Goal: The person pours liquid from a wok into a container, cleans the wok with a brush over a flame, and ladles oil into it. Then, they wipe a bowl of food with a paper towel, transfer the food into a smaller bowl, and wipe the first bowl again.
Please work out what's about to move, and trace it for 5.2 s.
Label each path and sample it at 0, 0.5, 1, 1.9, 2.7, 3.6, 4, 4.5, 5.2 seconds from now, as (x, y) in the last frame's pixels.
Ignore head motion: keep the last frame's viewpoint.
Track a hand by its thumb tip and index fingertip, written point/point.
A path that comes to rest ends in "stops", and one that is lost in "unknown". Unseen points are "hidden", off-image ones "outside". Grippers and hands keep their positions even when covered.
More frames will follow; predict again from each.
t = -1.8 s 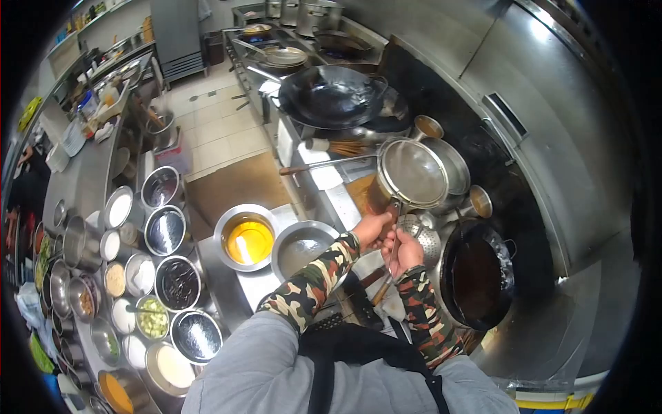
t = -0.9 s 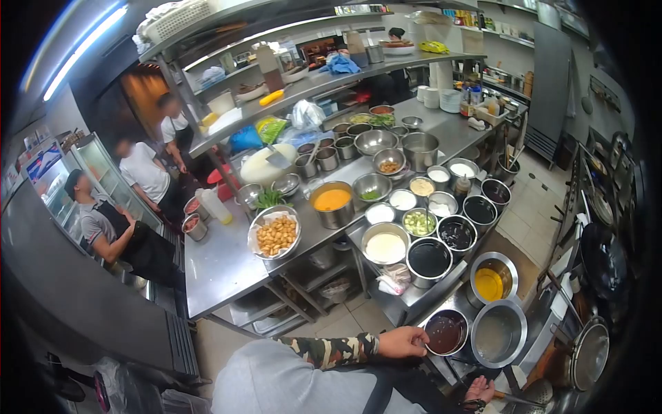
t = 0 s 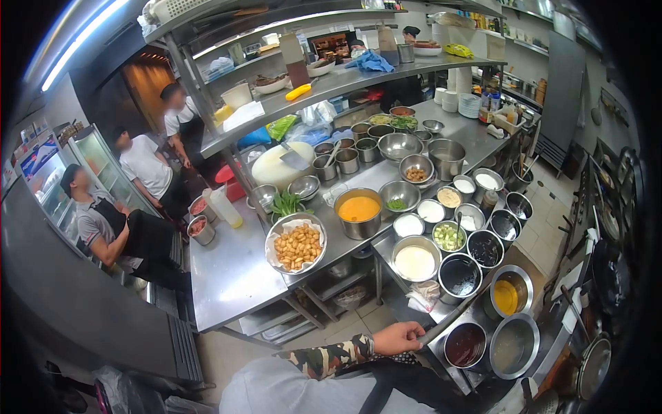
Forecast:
white cloth: (517, 404) (517, 404) (517, 404) outside outside outside outside hidden outside
left hand: (421, 344)/(422, 335) (418, 345)/(420, 334) (429, 359)/(437, 354) outside unknown

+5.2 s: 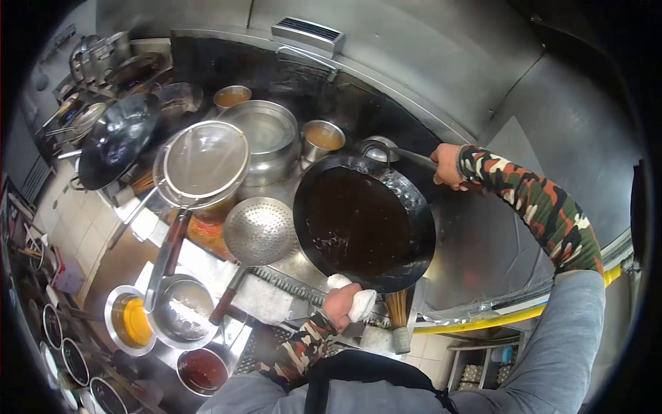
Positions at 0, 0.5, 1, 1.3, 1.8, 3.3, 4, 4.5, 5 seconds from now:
black wok: (363, 223) (317, 226) (261, 259) (250, 272) (248, 288) (240, 293) (243, 290) (246, 293) (259, 274)
long-handled steel ladle: (412, 157) (380, 138) (313, 143) (294, 157) (278, 172) (254, 180) (247, 191) (245, 194) (250, 174)
white cloth: (357, 299) (311, 314) (264, 351) (249, 363) (248, 373) (234, 381) (236, 381) (235, 384) (253, 371)
left hand: (359, 286)/(365, 288) (313, 298)/(324, 301) (262, 332)/(274, 339) (250, 346)/(260, 355) (248, 356)/(256, 366) (233, 367)/(244, 377) (234, 363)/(244, 375) (236, 370)/(243, 379) (249, 354)/(261, 364)
right hand: (440, 180)/(439, 174) (426, 168)/(421, 159) (377, 175)/(371, 158) (358, 190)/(353, 172) (347, 206)/(345, 195) (317, 215)/(316, 198) (311, 219)/(319, 209) (304, 222)/(313, 212) (310, 206)/(311, 182)

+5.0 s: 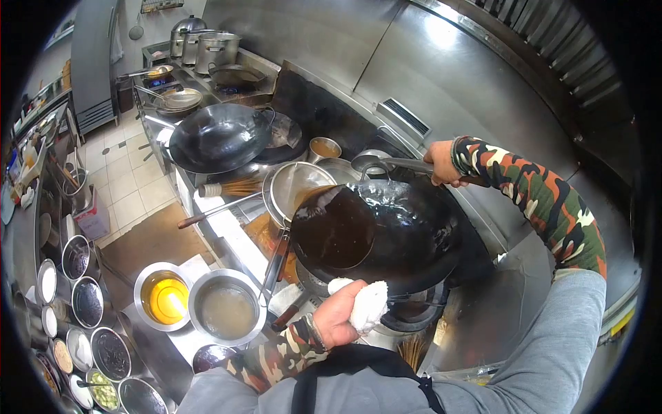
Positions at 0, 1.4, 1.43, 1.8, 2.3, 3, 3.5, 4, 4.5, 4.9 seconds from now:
black wok: (375, 238) (382, 217) (383, 215) (382, 194) (400, 247) (401, 279) stops
long-handled steel ladle: (407, 164) (398, 151) (397, 150) (409, 118) (430, 165) (392, 209) (451, 275) (448, 299) (426, 309) (425, 311)
white cloth: (367, 304) (368, 292) (365, 291) (335, 287) (369, 303) (376, 327) (371, 321) (306, 339) (322, 314) (317, 317)
left hand: (369, 286)/(383, 290) (364, 271)/(387, 281) (362, 271)/(387, 282) (346, 274)/(362, 282) (385, 290)/(390, 294) (392, 316)/(394, 319) (393, 312)/(396, 317) (334, 339)/(326, 335) (335, 328)/(313, 299) outside
right hand: (439, 180)/(434, 175) (434, 171)/(427, 159) (434, 170)/(426, 157) (457, 138)/(441, 120) (446, 191)/(447, 191) (406, 223)/(401, 224) (458, 292)/(455, 292) (447, 335)/(449, 322) (428, 349)/(434, 331) (413, 337)/(421, 317)

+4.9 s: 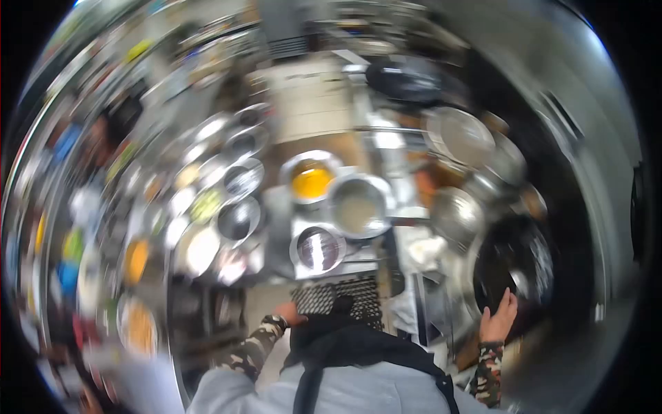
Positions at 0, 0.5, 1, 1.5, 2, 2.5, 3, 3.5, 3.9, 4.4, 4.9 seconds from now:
paper-lined steel bowl of fried food: (138, 327) (138, 327) (138, 327) (140, 331) (141, 389) (121, 389) (112, 395) (115, 393) (119, 393) (119, 389) (115, 394)
left hand: (307, 317)/(300, 303) outside/(270, 412) (194, 401)/(191, 397) (136, 363)/(137, 363) outside outside outside outside outside outside/(114, 413) outside
right hand: (487, 313)/(507, 291) (315, 364)/(299, 342) (171, 370)/(166, 356) (123, 308)/(131, 302) (121, 366)/(121, 361) (106, 371)/(108, 365) (100, 376)/(103, 371) (101, 375)/(103, 370) (106, 373)/(107, 367) (106, 371)/(107, 365) (104, 376)/(107, 371)

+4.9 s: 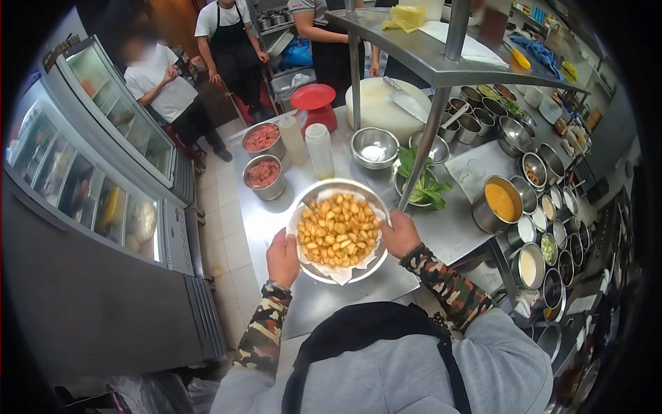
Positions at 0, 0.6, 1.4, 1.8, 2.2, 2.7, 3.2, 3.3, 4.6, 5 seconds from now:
paper-lined steel bowl of fried food: (338, 231) (335, 215) (335, 223) (341, 234) (342, 235) (341, 233) (340, 228) (340, 217) (341, 228) (342, 225)

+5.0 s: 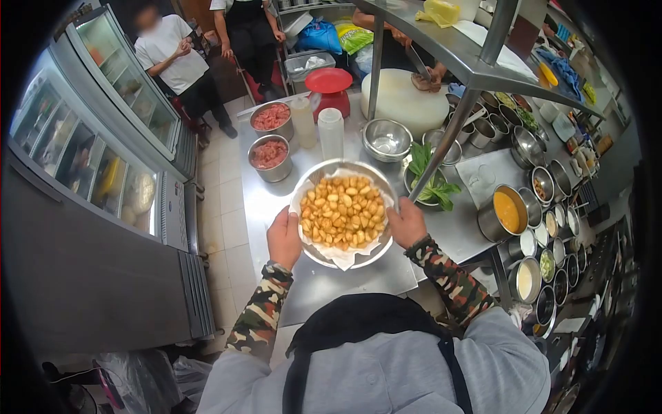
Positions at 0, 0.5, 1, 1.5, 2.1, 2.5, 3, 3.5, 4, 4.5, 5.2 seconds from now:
white paper towel: hidden hidden hidden hidden hidden (527, 62) (498, 50) (585, 87) (387, 230) (350, 225) (318, 253)
left hand: (294, 215)/(297, 207) (299, 217)/(302, 209) (291, 215)/(295, 207) (285, 219)/(291, 210) (292, 226)/(286, 221) (269, 238)/(263, 230) (266, 250)/(255, 238) (289, 240)/(276, 220) (346, 234)/(336, 205) (314, 242)/(291, 209) (302, 221)/(303, 214)
right hand: (391, 209)/(396, 209) (395, 212)/(401, 212) (393, 208)/(398, 208) (386, 210)/(391, 211) (403, 210)/(415, 194) (555, 81)/(550, 72) (503, 55)/(499, 49) (597, 84)/(592, 67) (435, 183)/(425, 169) (393, 172)/(392, 162) (377, 186)/(371, 163)

